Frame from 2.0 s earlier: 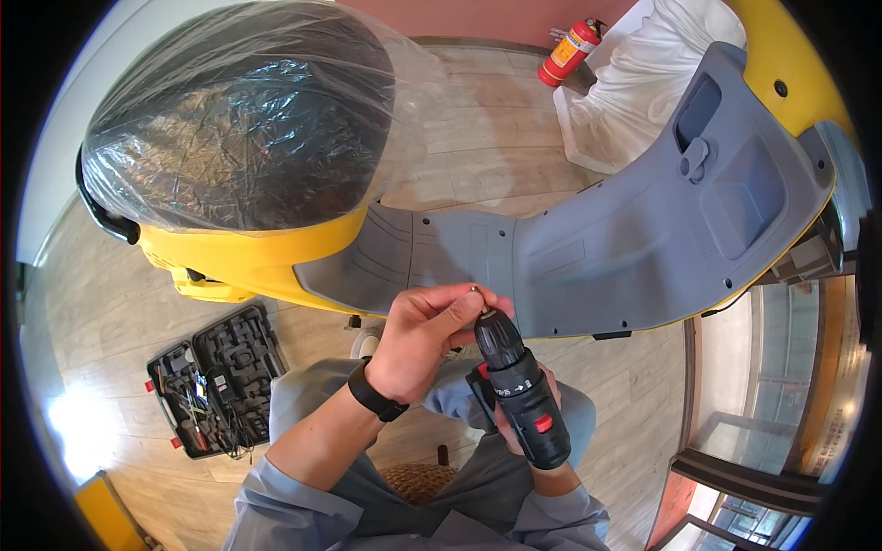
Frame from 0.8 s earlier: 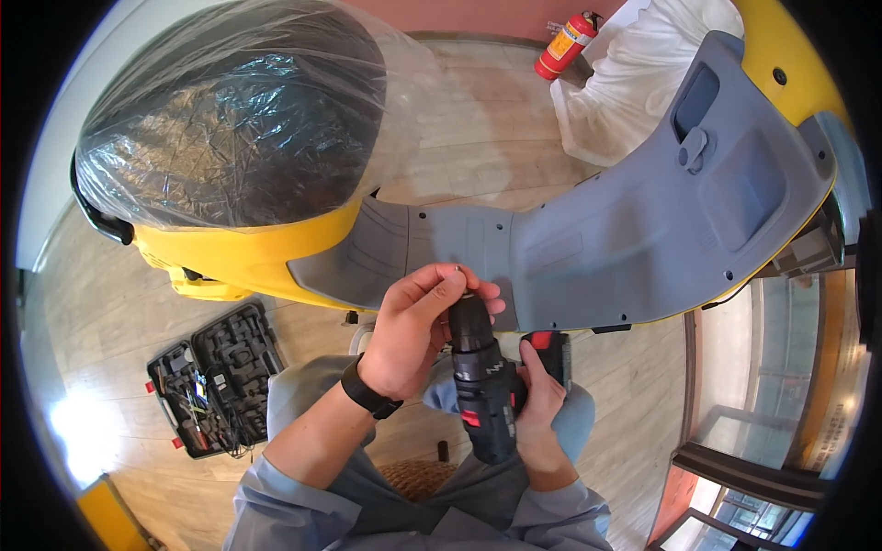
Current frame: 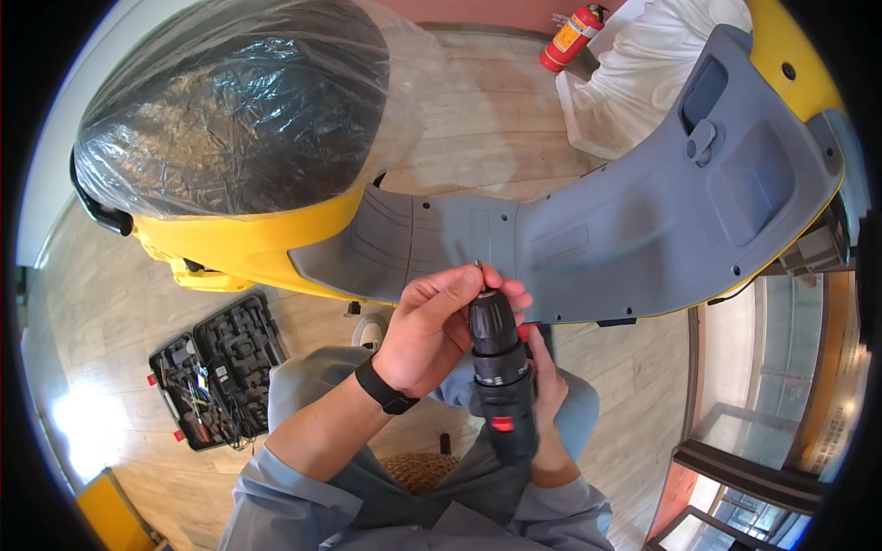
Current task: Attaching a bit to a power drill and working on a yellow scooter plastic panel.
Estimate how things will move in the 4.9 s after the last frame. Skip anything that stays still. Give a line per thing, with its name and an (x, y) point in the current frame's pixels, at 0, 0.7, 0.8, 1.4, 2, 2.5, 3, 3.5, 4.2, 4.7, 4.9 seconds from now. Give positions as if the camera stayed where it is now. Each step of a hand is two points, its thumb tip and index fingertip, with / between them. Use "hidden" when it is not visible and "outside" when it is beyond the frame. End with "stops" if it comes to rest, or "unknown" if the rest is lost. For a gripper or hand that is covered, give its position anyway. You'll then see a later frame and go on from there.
black and red cordless drill: (503, 383) (573, 406) (582, 404) (588, 402) (588, 406) (586, 401) (588, 402) (586, 402) (575, 411) stops
small metal screwdriver bit: (480, 273) (539, 418) (549, 434) (568, 465) (595, 462) (596, 456) (598, 460) (591, 458) (566, 439) (547, 424) (542, 404)
left hand: (470, 270)/(500, 281) (541, 428)/(545, 398) (546, 443)/(552, 413) (572, 462)/(587, 440) (563, 462)/(572, 453) (566, 463)/(578, 451) (572, 470)/(586, 454) (570, 469)/(581, 448) (537, 419)/(558, 402) (543, 418)/(558, 404) (543, 428)/(546, 401)
right hand: (505, 373)/(522, 339) (568, 421)/(541, 424) (570, 420)/(542, 425) (586, 415)/(560, 431) (580, 434)/(550, 443) (573, 435)/(546, 436) (571, 434)/(545, 430) (566, 438)/(542, 431) (517, 397)/(530, 403) (535, 384)/(548, 387) (570, 427)/(555, 426)

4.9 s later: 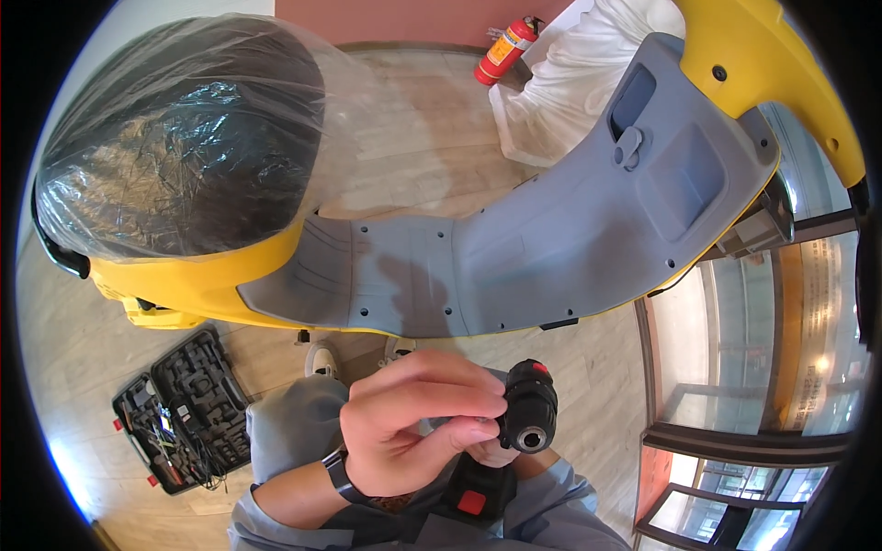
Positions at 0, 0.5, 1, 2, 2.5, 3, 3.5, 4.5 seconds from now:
black and red cordless drill: (526, 410) (511, 389) (508, 385) (500, 378) (464, 373) (445, 381) (480, 368) (473, 354)
small metal screwdriver bit: (489, 409) (473, 371) (451, 343) (436, 305) (406, 283) hidden hidden hidden
left hand: (493, 430)/(491, 406) (473, 386)/(475, 360) (450, 348)/(453, 336) (434, 312)/(450, 310) (401, 280)/(416, 288) (398, 279)/(408, 286) (428, 274)/(433, 280) (392, 262)/(414, 271)
right hand: (527, 427)/(511, 429) (523, 429)/(473, 404) (514, 426)/(476, 415) (489, 418)/(461, 399) (436, 397)/(460, 378) (433, 393)/(467, 375) (458, 381)/(482, 355) (454, 370)/(474, 346)

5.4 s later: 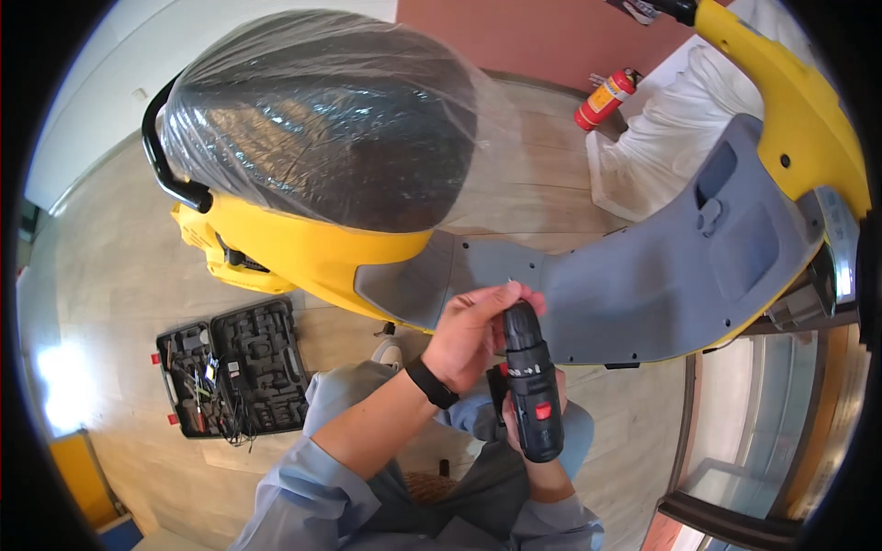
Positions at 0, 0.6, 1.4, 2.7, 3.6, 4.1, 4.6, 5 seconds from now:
black and red cordless drill: (531, 386) (535, 383) (536, 370) (507, 388) (642, 448) (640, 449) (641, 446) (634, 442)
small metal screwdriver bit: (514, 287) (518, 287) (524, 287) (478, 247) (683, 451) (669, 462) (670, 466) (671, 470)
left hand: (512, 286)/(526, 295) (527, 291)/(541, 301) (517, 284)/(530, 286) (465, 237)/(480, 237) (675, 458)/(681, 437) (661, 462)/(675, 450) (660, 488)/(681, 474) (667, 474)/(673, 459)
right hand: (499, 396)/(533, 365) (509, 391)/(539, 368) (497, 399)/(499, 403) (494, 407)/(528, 368) (635, 464)/(634, 450) (631, 471)/(628, 460) (626, 470)/(620, 457) (620, 466)/(613, 450)

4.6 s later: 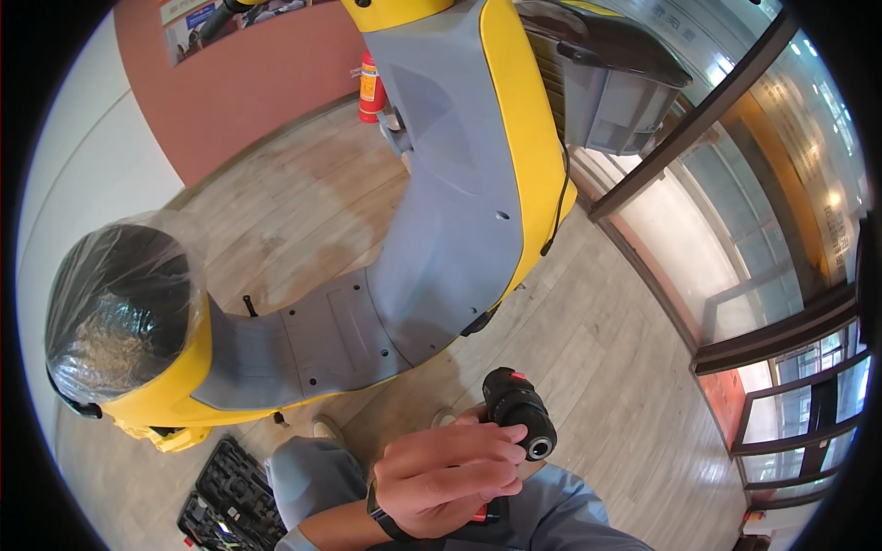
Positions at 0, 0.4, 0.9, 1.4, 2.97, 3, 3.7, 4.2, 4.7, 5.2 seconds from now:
black and red cordless drill: (515, 410) (506, 410) (466, 382) (453, 379) (422, 401) (420, 402) (415, 409) (407, 402) (406, 405) (396, 401)
small metal screwdriver bit: (494, 455) (491, 462) (383, 353) (371, 336) (354, 337) (354, 337) (355, 343) (345, 330) (344, 331) (329, 330)
left hand: (518, 476)/(507, 464) (494, 467)/(480, 450) (368, 354)/(367, 340) (366, 340)/(365, 332) (342, 331)/(351, 336) (343, 332)/(351, 337) (344, 337)/(359, 339) (336, 331)/(357, 331) (334, 331)/(357, 334) (319, 322)/(339, 331)
right hand: (526, 439)/(475, 445) (518, 437)/(466, 439) (492, 421)/(438, 401) (469, 419)/(425, 403) (403, 411)/(429, 392) (402, 411)/(428, 392) (406, 406)/(427, 397) (407, 402)/(427, 395) (404, 404)/(422, 395) (398, 404)/(418, 392)

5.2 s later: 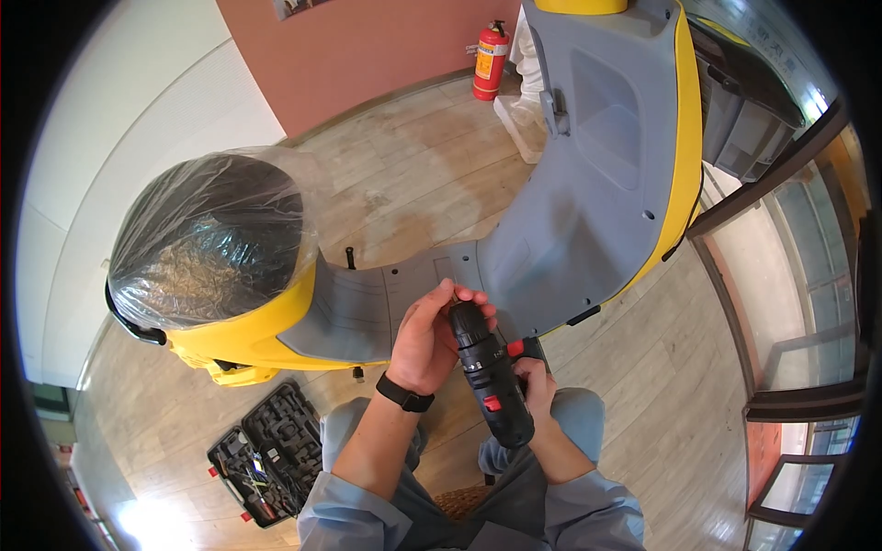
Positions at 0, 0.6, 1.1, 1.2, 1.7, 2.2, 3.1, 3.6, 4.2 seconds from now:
black and red cordless drill: (492, 376) (498, 400) (518, 422) (521, 423) (521, 406) (504, 390) (467, 414) (447, 429) (412, 417)
small metal screwdriver bit: (455, 293) (473, 325) (473, 430) (485, 429) hidden hidden (400, 359) (338, 420) (208, 371)
left hand: (447, 284)/(465, 297) (466, 319)/(492, 319) (469, 441)/(466, 410) (484, 450)/(477, 418) (500, 388)/(499, 371) (472, 334)/(463, 313) (383, 356)/(384, 355) (321, 421)/(316, 412) (195, 373)/(194, 363)
right hand: (493, 380)/(516, 371) (506, 390)/(522, 389) (503, 402)/(532, 419) (500, 409)/(536, 419) (519, 395)/(536, 403) (514, 382)/(525, 386) (454, 425)/(485, 419) (428, 432)/(460, 430) (410, 410)/(435, 412)

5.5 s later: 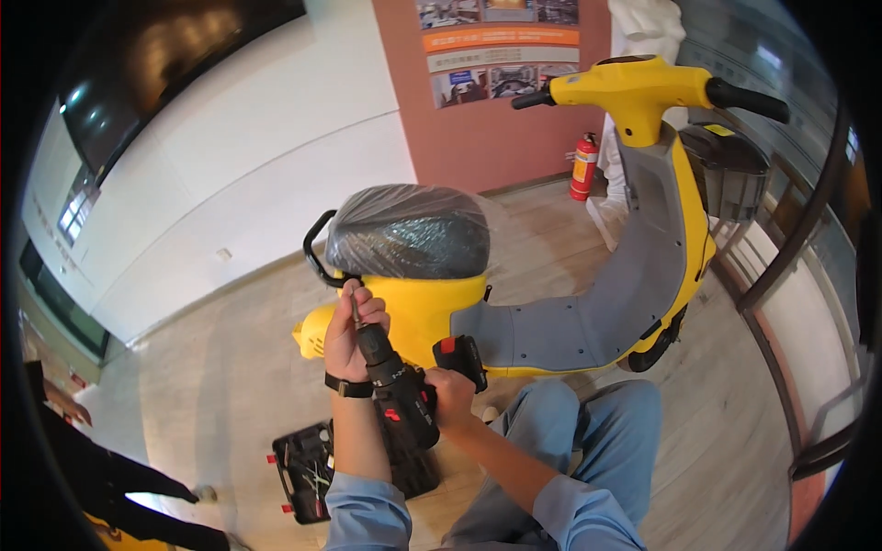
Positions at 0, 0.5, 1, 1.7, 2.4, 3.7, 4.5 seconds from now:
black and red cordless drill: (402, 390) (411, 396) (416, 401) (424, 403) (264, 425) outside outside
small metal screwdriver bit: (354, 306) (367, 319) (376, 324) (380, 352) hidden (323, 403) (341, 368)
left hand: (339, 295)/(346, 288) (355, 309)/(353, 303) (377, 326)/(366, 324) (367, 352)/(386, 358) (263, 429)/(296, 416) (312, 395)/(317, 392) (334, 362)/(340, 367)
right hand: (407, 392)/(423, 374) (419, 399)/(432, 388) (428, 402)/(437, 396) (441, 409)/(452, 402) (342, 450)/(337, 420) (466, 443)/(468, 438) (465, 443)/(468, 436)

